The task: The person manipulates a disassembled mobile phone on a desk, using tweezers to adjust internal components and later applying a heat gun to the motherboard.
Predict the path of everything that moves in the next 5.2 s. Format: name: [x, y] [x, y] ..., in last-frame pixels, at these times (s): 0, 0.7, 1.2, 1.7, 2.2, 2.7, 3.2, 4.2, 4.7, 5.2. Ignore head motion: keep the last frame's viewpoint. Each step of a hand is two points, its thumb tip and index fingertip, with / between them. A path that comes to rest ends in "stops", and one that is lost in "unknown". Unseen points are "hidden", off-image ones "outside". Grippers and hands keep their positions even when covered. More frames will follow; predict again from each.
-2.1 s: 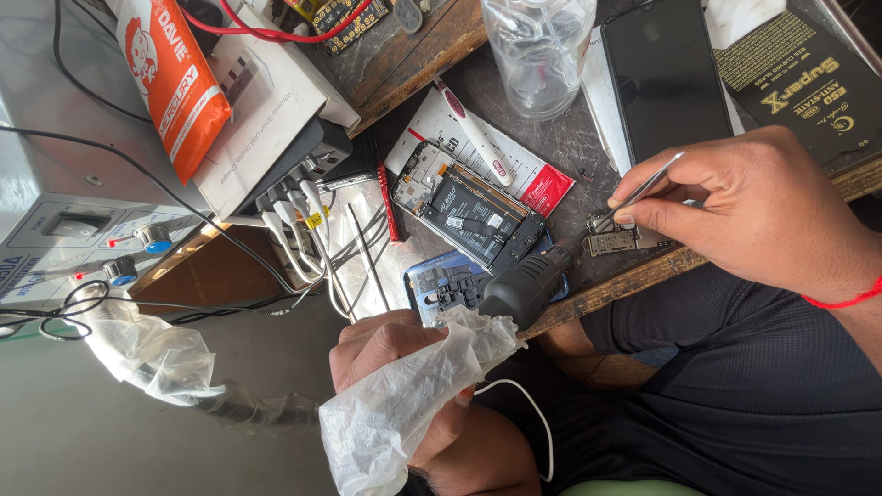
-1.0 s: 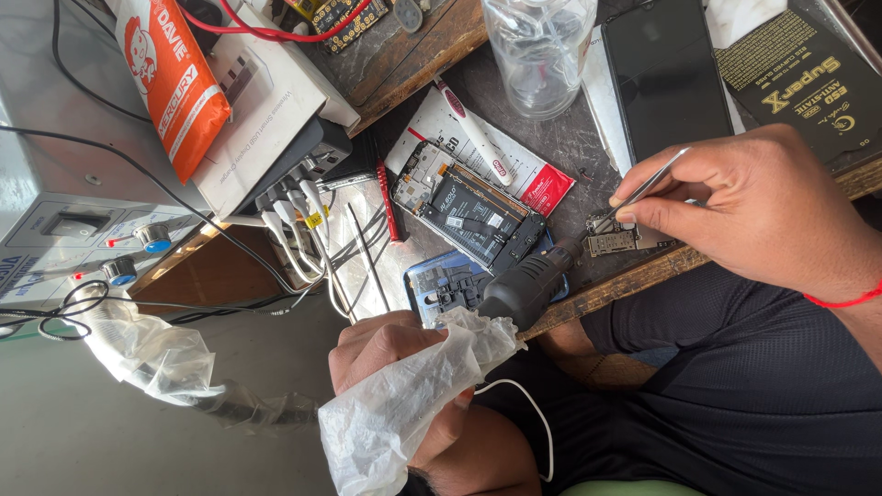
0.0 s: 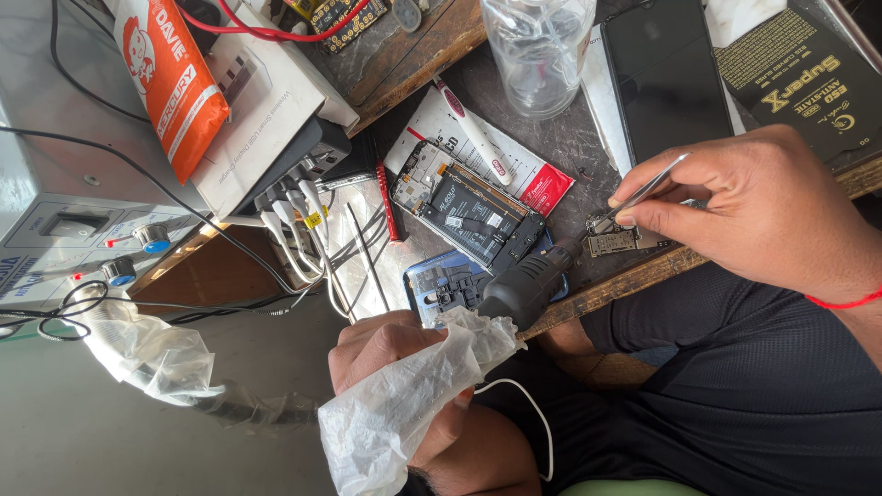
metal tweezers: [641, 192] [640, 192] [639, 194] [639, 194] [643, 191] [667, 170] stops
right hand: [628, 212]/[623, 195] [631, 208]/[621, 196] [632, 209]/[623, 196] [631, 210]/[622, 196] [633, 209]/[623, 193] [651, 182]/[645, 167] stops

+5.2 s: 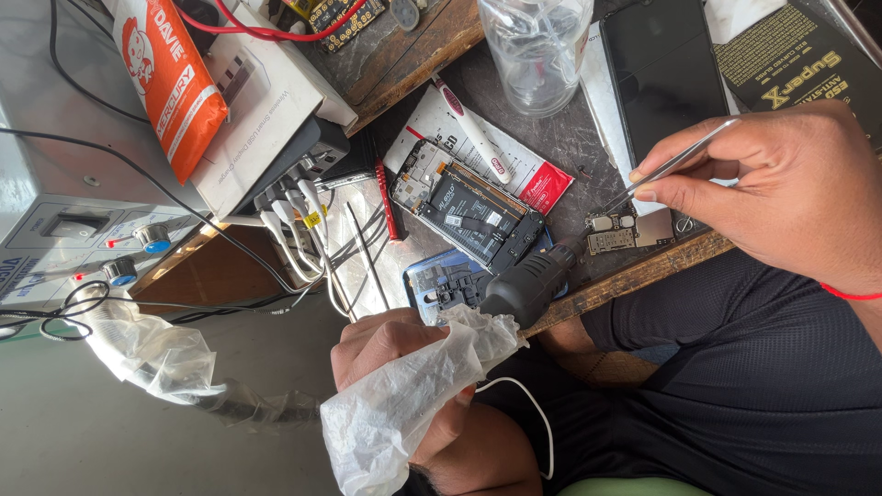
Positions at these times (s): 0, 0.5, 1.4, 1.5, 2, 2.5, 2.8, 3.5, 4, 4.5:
metal tweezers: [668, 165] [664, 167] [669, 165] [670, 163] [665, 167] [666, 166] [666, 170] [728, 120] [784, 75] [784, 75]
black heat gun with plastic-wrapped handle: [513, 296] [508, 290] [511, 299] [511, 299] [511, 300] [510, 297] [516, 300] [533, 290] [525, 294] [517, 301]
right hand: [653, 182]/[647, 170] [649, 182]/[645, 167] [652, 178]/[646, 163] [651, 178]/[645, 163] [650, 183]/[647, 170] [649, 183]/[646, 167] [649, 181]/[643, 165] [815, 31]/[800, 11] [790, 41]/[803, 18] [629, 259]/[624, 205]

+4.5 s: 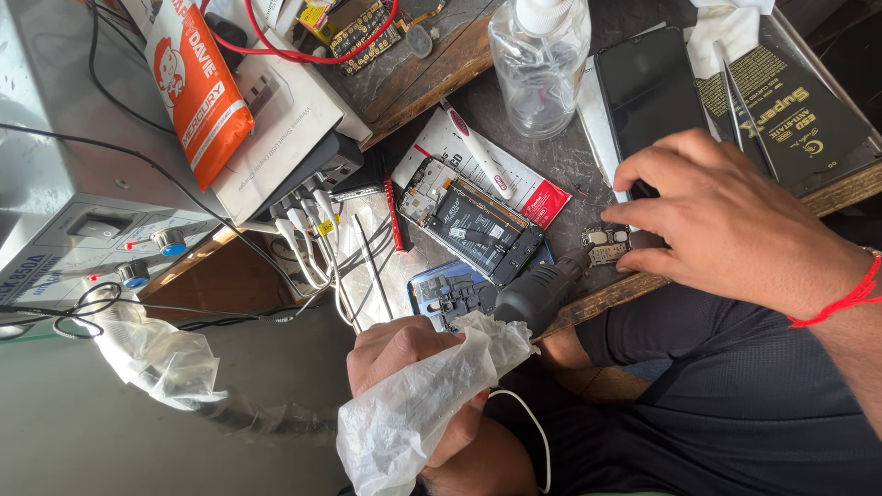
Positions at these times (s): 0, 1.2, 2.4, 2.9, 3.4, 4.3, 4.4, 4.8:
black heat gun with plastic-wrapped handle: [521, 306] [457, 324] [520, 297] [523, 289] [524, 282] [532, 291] [526, 288] [507, 277]
small phone motherboard: [615, 245] [598, 244] [609, 166] stops
left hand: [489, 390]/[461, 340] [420, 404]/[391, 373] [498, 374]/[457, 360] [504, 375]/[459, 350] [505, 359]/[459, 346] [504, 381]/[463, 348] [502, 376]/[459, 349] [486, 358]/[453, 336]
right hand: [623, 273]/[618, 223] [601, 264]/[590, 224] [634, 183]/[626, 161] [633, 183]/[625, 160] [631, 186]/[629, 171] stops

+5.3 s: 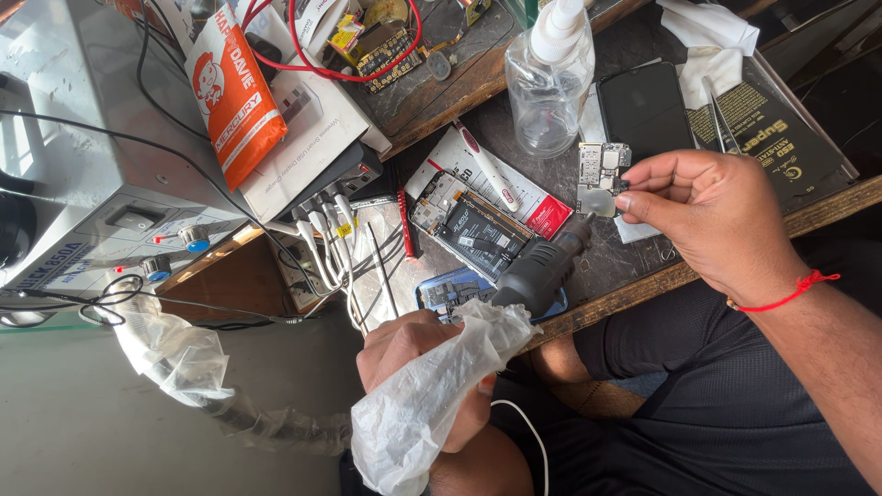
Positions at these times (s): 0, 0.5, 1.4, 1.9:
black heat gun with plastic-wrapped handle: [522, 287] [503, 280] [514, 314] [526, 320]
small phone motherboard: [604, 179] [601, 184] [601, 243] [601, 245]
left hand: [494, 368]/[461, 339] [482, 358]/[451, 336] [474, 379]/[456, 347] [495, 387]/[469, 349]
right hand: [625, 197]/[623, 183] [624, 198]/[619, 182] [636, 235]/[618, 242] [636, 236]/[618, 243]

